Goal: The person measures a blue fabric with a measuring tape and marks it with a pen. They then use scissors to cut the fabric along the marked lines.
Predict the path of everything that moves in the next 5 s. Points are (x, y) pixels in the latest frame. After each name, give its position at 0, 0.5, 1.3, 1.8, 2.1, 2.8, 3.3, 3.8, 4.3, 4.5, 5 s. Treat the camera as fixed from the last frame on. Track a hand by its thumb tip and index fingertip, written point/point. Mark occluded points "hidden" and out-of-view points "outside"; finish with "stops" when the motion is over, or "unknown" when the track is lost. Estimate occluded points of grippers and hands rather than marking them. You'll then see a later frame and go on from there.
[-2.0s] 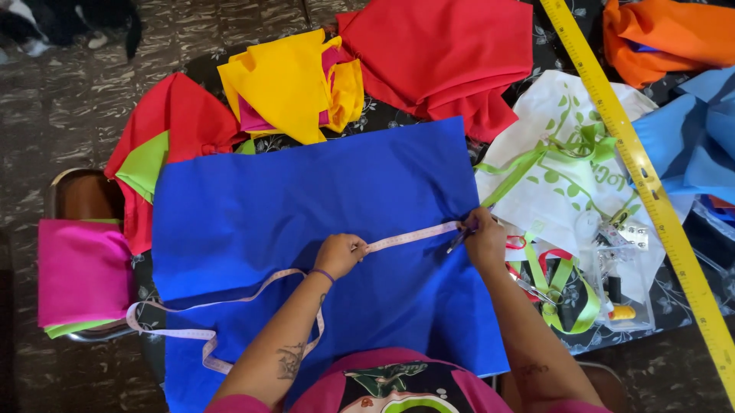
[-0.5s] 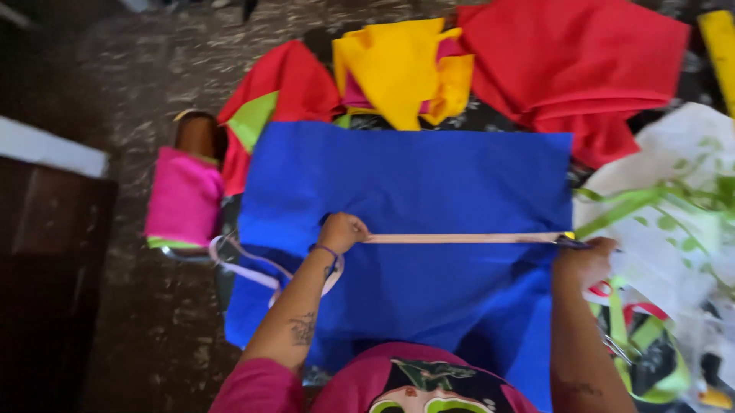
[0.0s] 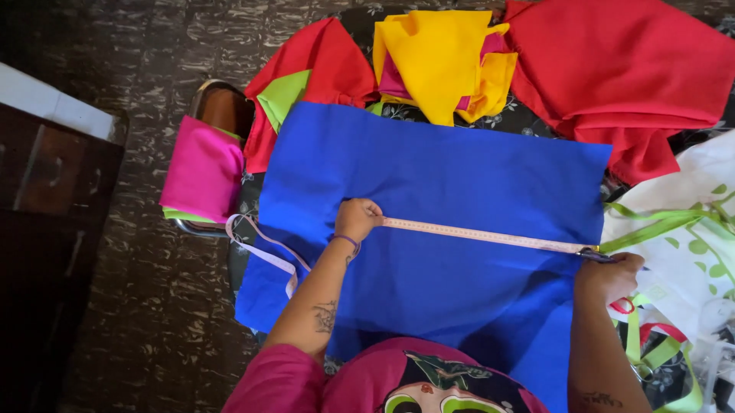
pink measuring tape: (385, 223) (384, 221) (386, 221) (384, 220) (385, 220) (384, 221) (386, 223) (404, 173) (407, 165) (405, 164) (397, 167)
purple pen: (599, 257) (498, 233) (440, 239) (445, 230) (444, 229) (457, 224) (499, 251) (615, 207) stops
left hand: (384, 220)/(383, 217) (383, 221)/(380, 216) (383, 218)/(379, 215) (381, 217)/(378, 213) (381, 216)/(379, 213) (382, 219)/(378, 214) (385, 221)/(382, 215) (399, 170)/(397, 166) (401, 165)/(397, 160) (400, 163)/(395, 158) (396, 163)/(392, 160)
right hand: (603, 259)/(617, 259) (473, 222)/(467, 221) (412, 233)/(417, 231) (420, 224)/(421, 221) (419, 224)/(420, 221) (431, 214)/(431, 211) (490, 248)/(494, 241) (590, 203)/(608, 194) (598, 194)/(621, 188) stops

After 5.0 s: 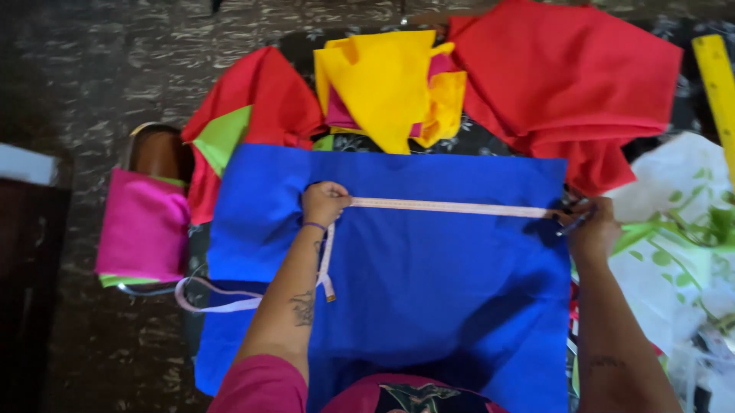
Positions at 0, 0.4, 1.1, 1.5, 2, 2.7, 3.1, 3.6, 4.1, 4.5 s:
pink measuring tape: (354, 202) (360, 203) (361, 205) (361, 203) (361, 203) (360, 202) (360, 201) (338, 304) outside outside
purple pen: (577, 221) (567, 213) (416, 198) (416, 196) (410, 196) (409, 200) (406, 201) (408, 328) outside outside
left hand: (352, 198)/(347, 195) (349, 200)/(346, 198) (347, 201)/(344, 197) (347, 200)/(344, 196) (345, 199)/(342, 195) (344, 198)/(342, 194) (343, 197)/(341, 193) (417, 327)/(414, 324) outside outside
right hand: (561, 213)/(584, 205) (573, 204)/(580, 201) (389, 199)/(387, 194) (386, 198)/(385, 193) (384, 198)/(382, 194) (382, 206)/(381, 203) (379, 208)/(379, 204) (382, 345)/(387, 285) outside outside

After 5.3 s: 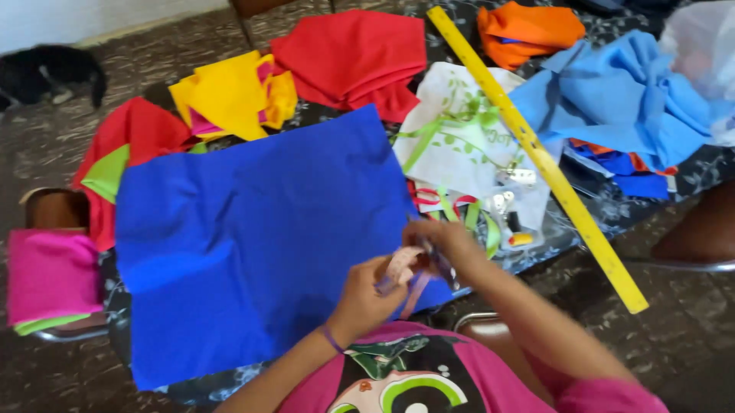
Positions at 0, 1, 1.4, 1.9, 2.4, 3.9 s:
pink measuring tape: (402, 268) (376, 169) stops
purple pen: (434, 255) (471, 156) stops
metal scissors: (451, 230) (451, 230) (451, 230) (460, 223) (389, 340) (315, 373)
left hand: (404, 282)/(417, 261) (397, 328)/(402, 292) (331, 272)/(303, 250) (293, 296)/(261, 275) (283, 359)/(269, 332) (287, 392)/(286, 361)
right hand: (418, 253)/(408, 252) (463, 208)/(468, 188) (460, 241)/(464, 225) (473, 227)/(478, 233) (409, 372)/(396, 343) (307, 403)/(312, 397)

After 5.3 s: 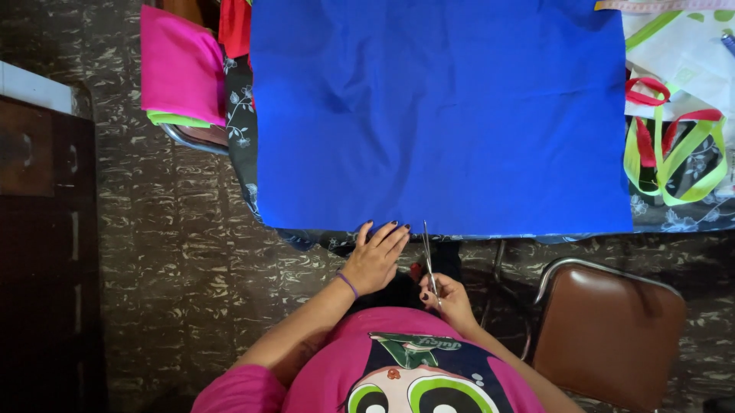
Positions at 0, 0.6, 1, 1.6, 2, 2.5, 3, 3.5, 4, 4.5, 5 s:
metal scissors: (431, 267) (425, 251) stops
right hand: (418, 294)/(420, 284) (411, 276)/(413, 274) stops

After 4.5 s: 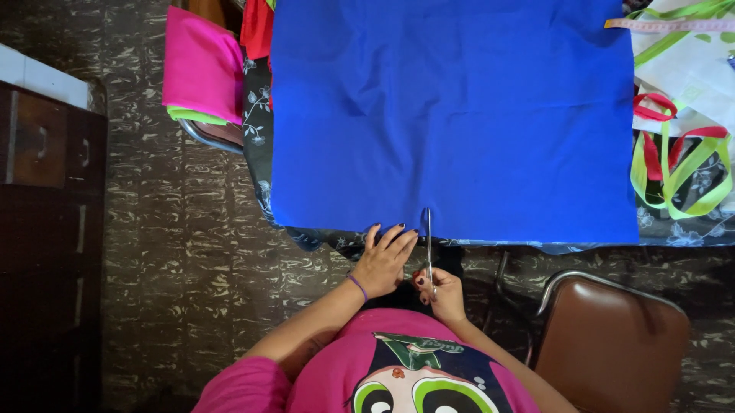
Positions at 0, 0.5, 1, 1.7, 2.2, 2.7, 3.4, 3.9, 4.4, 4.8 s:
metal scissors: (430, 254) (429, 254) (429, 254) (430, 256) (549, 216) (585, 112) (508, 204) (442, 267) (439, 265) (429, 240)
left hand: (396, 268)/(416, 236) (396, 271)/(415, 237) (397, 268)/(415, 238) (396, 265)/(414, 237) (404, 173)/(397, 140) (411, 153)/(396, 108) (417, 166)/(396, 122) (412, 236)/(413, 201) (404, 213)/(406, 213) (407, 215)/(404, 214)
right hand: (417, 277)/(420, 279) (416, 276)/(420, 279) (414, 277)/(419, 280) (415, 280)/(420, 283) (522, 228)/(543, 195) (558, 130)/(596, 109) (490, 232)/(501, 220) (436, 294)/(438, 292) (428, 289)/(431, 289) (416, 263)/(416, 263)

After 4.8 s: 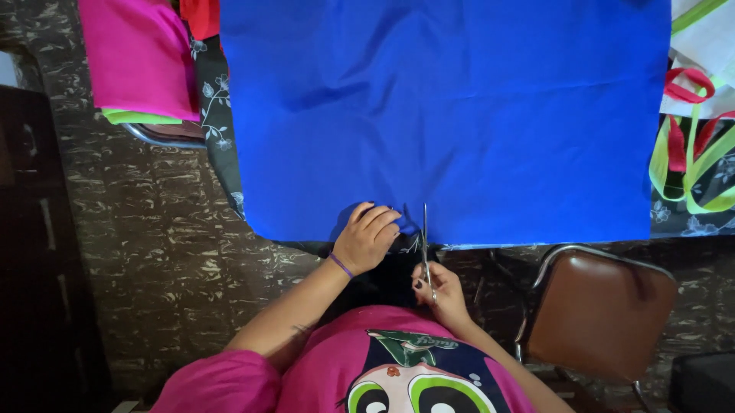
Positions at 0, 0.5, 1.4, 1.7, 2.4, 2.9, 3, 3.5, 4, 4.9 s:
pink measuring tape: outside outside outside outside outside outside outside outside outside (693, 123)
metal scissors: (425, 252) (425, 246) (459, 297) (468, 300) outside outside outside outside outside (667, 198)
left hand: (400, 232)/(396, 229) (400, 230)/(397, 228) (409, 239)/(405, 223) (424, 262)/(441, 230) (452, 258)/(452, 231) (509, 257)/(507, 237) (508, 259)/(505, 240) outside (615, 206)/(603, 201) (595, 228)/(593, 226)
right hand: (411, 281)/(411, 276) (409, 272)/(410, 271) (453, 327)/(453, 320) (455, 322)/(459, 312) (712, 155)/outside outside outside (731, 113)/outside (685, 204)/(713, 192) (649, 233)/(663, 221)

